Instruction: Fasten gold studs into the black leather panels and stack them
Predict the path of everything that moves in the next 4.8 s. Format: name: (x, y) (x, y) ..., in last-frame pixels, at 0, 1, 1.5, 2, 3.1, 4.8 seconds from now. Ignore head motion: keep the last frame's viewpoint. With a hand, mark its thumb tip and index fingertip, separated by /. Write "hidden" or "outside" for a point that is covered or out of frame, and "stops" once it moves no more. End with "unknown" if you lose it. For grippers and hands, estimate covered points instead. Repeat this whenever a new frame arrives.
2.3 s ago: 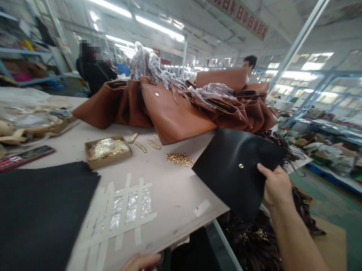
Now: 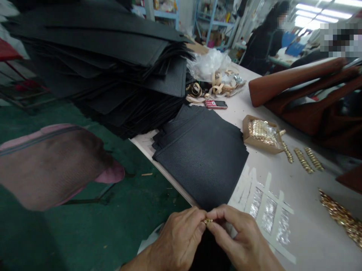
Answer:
black leather panel: (204, 157) (204, 157) (202, 168) (220, 207) (225, 203) hidden
strip of gold studs: (207, 221) (186, 202) (171, 199) (181, 212) hidden hidden
left hand: (203, 225)/(208, 235) (183, 208)/(190, 210) (185, 195)/(178, 187) (201, 216)/(198, 202) (208, 212)/(207, 218) unknown
right hand: (213, 223)/(207, 226) (190, 206)/(190, 214) (215, 170)/(213, 172) (236, 210)/(230, 206) (216, 200)/(220, 195) unknown

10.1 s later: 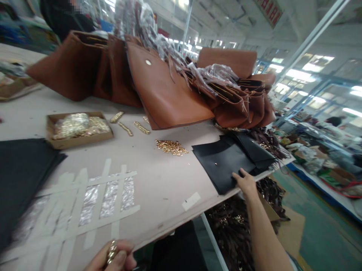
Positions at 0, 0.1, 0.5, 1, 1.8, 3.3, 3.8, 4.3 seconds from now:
black leather panel: (20, 181) (20, 181) (20, 181) (20, 181) (47, 254) hidden (126, 206) (122, 213)
strip of gold studs: hidden (120, 246) (98, 267) outside hidden hidden (128, 248) (126, 255)
right hand: (237, 173)/(243, 169) (243, 176)/(252, 169) (131, 252)/(119, 239) outside outside unknown

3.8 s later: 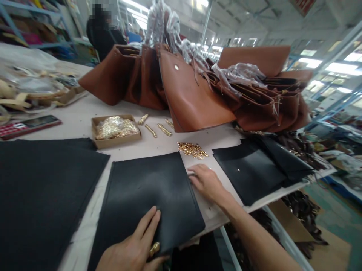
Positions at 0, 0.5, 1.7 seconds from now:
strip of gold studs: (154, 249) (152, 256) (161, 258)
left hand: (148, 246)/(161, 216) (149, 250)/(157, 220) (160, 257)/(159, 225)
right hand: (193, 177)/(188, 171) (205, 159)/(204, 161) (156, 213)/(155, 220)

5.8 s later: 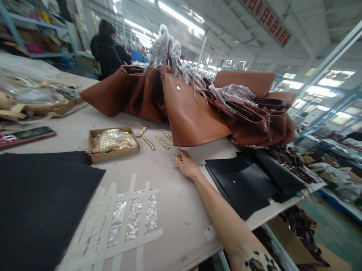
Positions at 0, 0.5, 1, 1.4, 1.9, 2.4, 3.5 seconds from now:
black leather panel: (40, 211) (40, 211) (40, 211) (40, 211) (40, 211) (40, 211) outside
pile of loose gold studs: (179, 158) (181, 164) (183, 166) stops
right hand: (173, 158)/(177, 150) (189, 162)/(193, 156) (205, 187)/(204, 179) outside outside outside outside

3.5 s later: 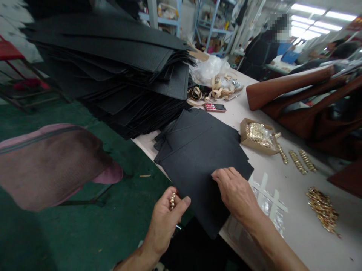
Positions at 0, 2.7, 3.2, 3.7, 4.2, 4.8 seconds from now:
black leather panel: (205, 173) (262, 215) (264, 217) (265, 218) (266, 215) (266, 213)
strip of gold studs: (173, 200) (265, 262) (264, 264) (262, 267) hidden hidden
left hand: (188, 196)/(185, 194) (262, 257)/(275, 239) unknown
right hand: (215, 178)/(212, 181) (349, 244)/(336, 230) (349, 235)/(330, 228) (349, 237)/(336, 233) (289, 240)/(280, 233) (280, 240)/(274, 239)

